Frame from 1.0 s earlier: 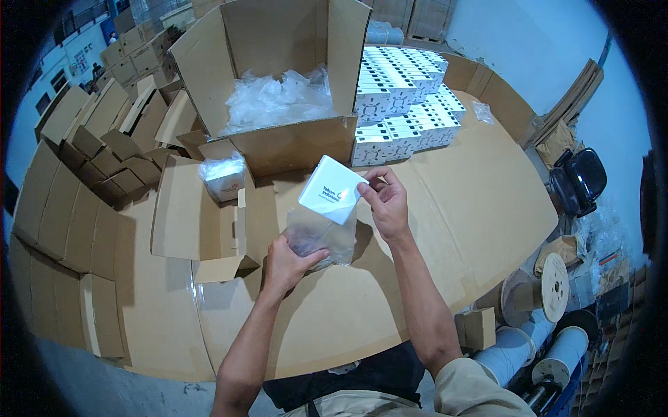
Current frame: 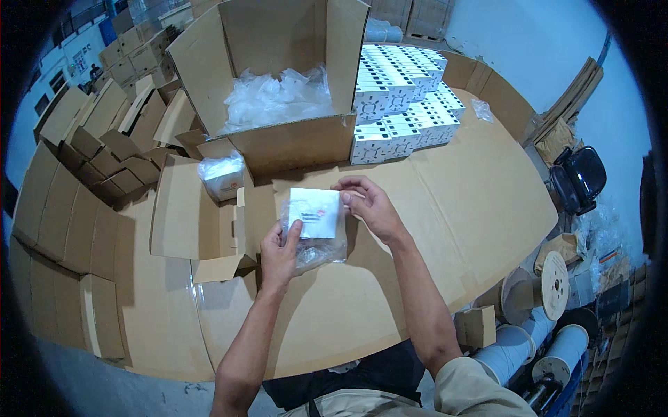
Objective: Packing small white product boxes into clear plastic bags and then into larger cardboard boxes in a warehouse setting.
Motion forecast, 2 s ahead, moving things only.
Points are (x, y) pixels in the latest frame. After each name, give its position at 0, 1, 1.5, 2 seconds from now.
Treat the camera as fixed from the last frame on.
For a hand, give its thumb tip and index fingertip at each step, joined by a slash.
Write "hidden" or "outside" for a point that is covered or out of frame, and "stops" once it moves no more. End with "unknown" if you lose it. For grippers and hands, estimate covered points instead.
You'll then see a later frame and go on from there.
small white product box with logo: (314, 214) (315, 238) (316, 226) (315, 228)
clear plastic bag: (316, 244) (314, 232) (312, 221) (312, 224)
left hand: (301, 224)/(304, 223) (285, 215)/(296, 214) (291, 212)/(296, 202) (301, 221)/(303, 217)
right hand: (342, 197)/(340, 189) (330, 207)/(322, 209) (332, 208)/(322, 199) (328, 219)/(327, 215)

